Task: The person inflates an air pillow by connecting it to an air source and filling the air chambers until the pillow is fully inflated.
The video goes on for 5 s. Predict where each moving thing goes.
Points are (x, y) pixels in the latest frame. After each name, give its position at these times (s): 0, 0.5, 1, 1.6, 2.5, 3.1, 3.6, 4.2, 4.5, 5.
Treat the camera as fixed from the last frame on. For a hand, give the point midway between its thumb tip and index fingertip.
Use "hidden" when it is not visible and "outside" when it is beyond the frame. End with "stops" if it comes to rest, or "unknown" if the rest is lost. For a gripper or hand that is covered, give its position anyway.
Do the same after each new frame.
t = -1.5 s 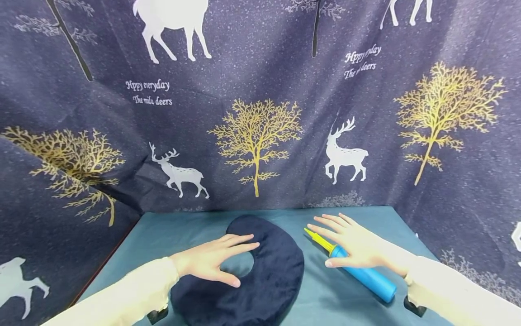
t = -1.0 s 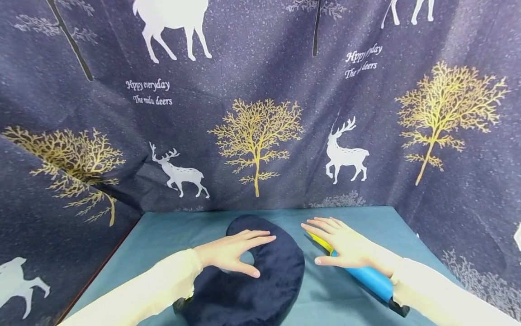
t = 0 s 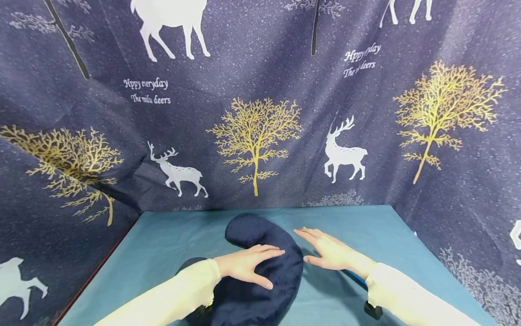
left hand: (277, 270) (276, 280) (275, 283) (275, 284) (276, 284) (278, 281) stops
right hand: (298, 245) (299, 244) (299, 244) (300, 250) (301, 253) (302, 252) (304, 255) (306, 261) (307, 265) (308, 268)

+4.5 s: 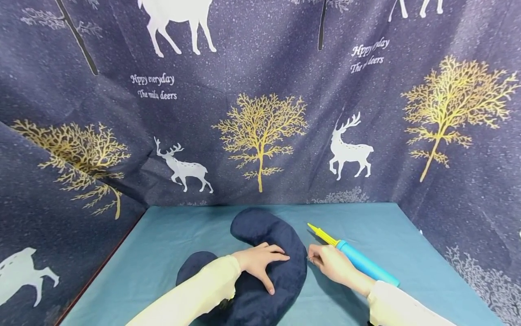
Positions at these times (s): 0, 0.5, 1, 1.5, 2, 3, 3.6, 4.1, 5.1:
right hand: (311, 261) (312, 264) (312, 269) (312, 274) (309, 277) (315, 260) (316, 261) (314, 272) (309, 284)

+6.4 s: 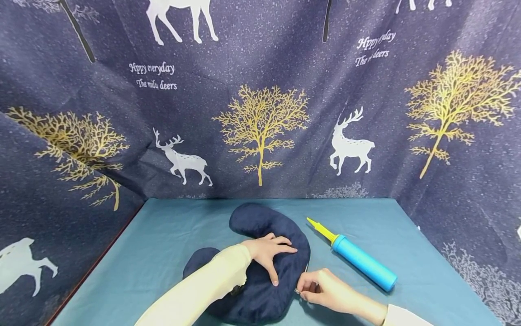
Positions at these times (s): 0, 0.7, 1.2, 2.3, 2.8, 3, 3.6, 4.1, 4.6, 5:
right hand: (299, 296) (297, 300) (297, 301) (294, 310) (286, 319) (284, 323) (282, 324) (296, 294) (303, 275) (301, 272)

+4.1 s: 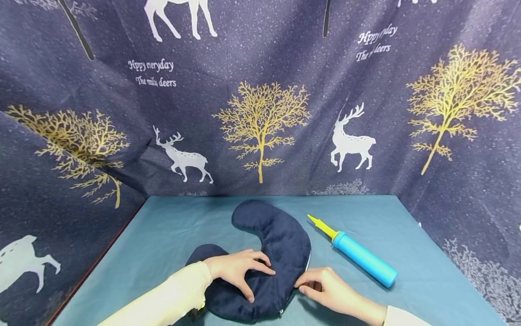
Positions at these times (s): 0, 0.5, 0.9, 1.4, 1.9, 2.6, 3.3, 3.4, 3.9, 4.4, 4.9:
navy U-shaped inflatable neck pillow: (278, 265) (279, 265) (278, 264) (278, 264) (278, 264) (287, 257) (280, 259) (279, 259) (274, 263) (268, 265) (268, 265)
left hand: (264, 288) (264, 288) (264, 288) (263, 288) (272, 280) (283, 281) (278, 258) (279, 257) (276, 257) (266, 262) (270, 269)
right hand: (296, 291) (304, 272) stops

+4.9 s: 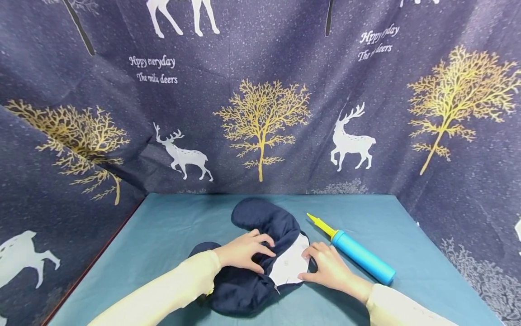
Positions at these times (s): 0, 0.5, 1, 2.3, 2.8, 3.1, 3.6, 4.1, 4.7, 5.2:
right hand: (301, 270) (300, 268) (291, 267) (285, 264) (286, 263) stops

